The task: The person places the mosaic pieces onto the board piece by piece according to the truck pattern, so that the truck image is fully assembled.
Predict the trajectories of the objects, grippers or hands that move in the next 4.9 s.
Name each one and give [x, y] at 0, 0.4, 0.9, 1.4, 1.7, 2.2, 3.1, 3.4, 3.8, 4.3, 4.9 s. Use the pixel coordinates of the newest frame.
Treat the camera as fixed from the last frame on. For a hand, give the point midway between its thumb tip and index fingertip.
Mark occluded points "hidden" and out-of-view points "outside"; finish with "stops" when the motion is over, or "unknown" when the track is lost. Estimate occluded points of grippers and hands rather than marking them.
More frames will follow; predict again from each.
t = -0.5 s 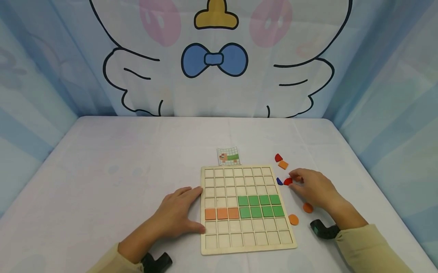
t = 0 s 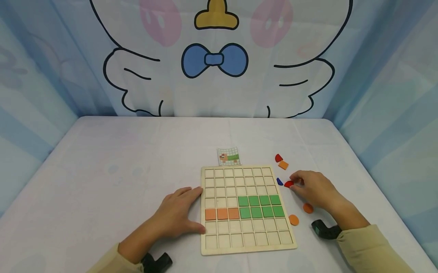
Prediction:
red quarter-circle tile: [289, 184] [288, 184] [272, 184] [248, 187] [236, 191] [224, 197] [213, 203] stops
right hand: [290, 184] [289, 184] [274, 183] [251, 186] [240, 190] [227, 195] [215, 200] [213, 200] [212, 201] [213, 201] [222, 192]

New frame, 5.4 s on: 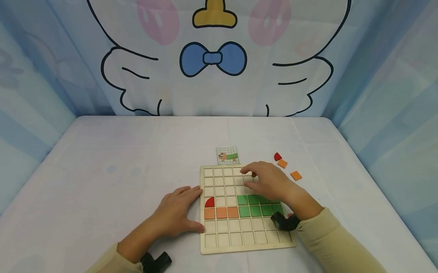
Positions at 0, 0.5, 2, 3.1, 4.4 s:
right hand: [244, 177] [266, 164] [275, 154] [275, 155] [273, 160]

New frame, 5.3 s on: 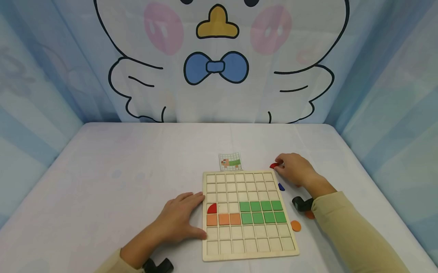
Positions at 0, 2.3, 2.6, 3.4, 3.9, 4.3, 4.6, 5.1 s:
red quarter-circle tile: [274, 165] [222, 197] stops
right hand: [276, 165] [224, 196] [224, 197] [223, 198] [227, 194] [254, 179] [271, 173] [283, 170]

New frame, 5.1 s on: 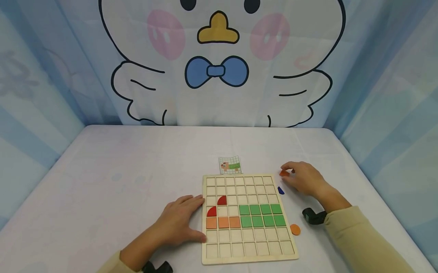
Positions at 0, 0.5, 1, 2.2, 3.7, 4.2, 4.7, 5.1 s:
orange square tile: [284, 174] [284, 173] [282, 172] [244, 188] [232, 198] stops
right hand: [282, 173] [285, 172] [283, 171] [245, 188] [233, 198] [235, 195] [258, 182] [275, 180]

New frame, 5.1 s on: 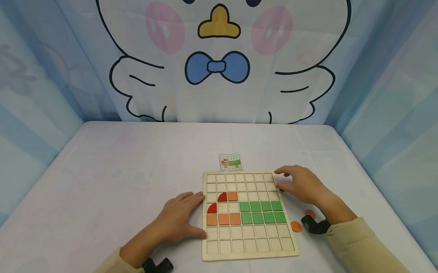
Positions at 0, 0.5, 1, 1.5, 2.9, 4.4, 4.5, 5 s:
orange square tile: [299, 183] [299, 183] [298, 183] [294, 184] [269, 186] [237, 201] [236, 202] [234, 205]
right hand: [276, 178] [292, 182] [296, 184] [293, 183] [268, 186] [237, 201] [237, 202] [235, 205]

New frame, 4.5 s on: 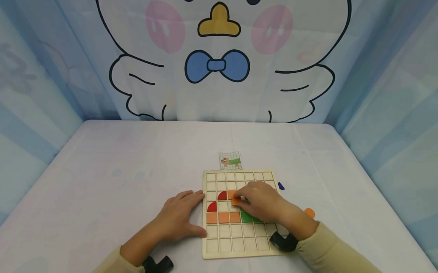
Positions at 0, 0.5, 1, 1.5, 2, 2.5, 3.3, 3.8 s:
right hand: [237, 201] [235, 204] [235, 205] [235, 203] [252, 189] [273, 183] [281, 183] [281, 183]

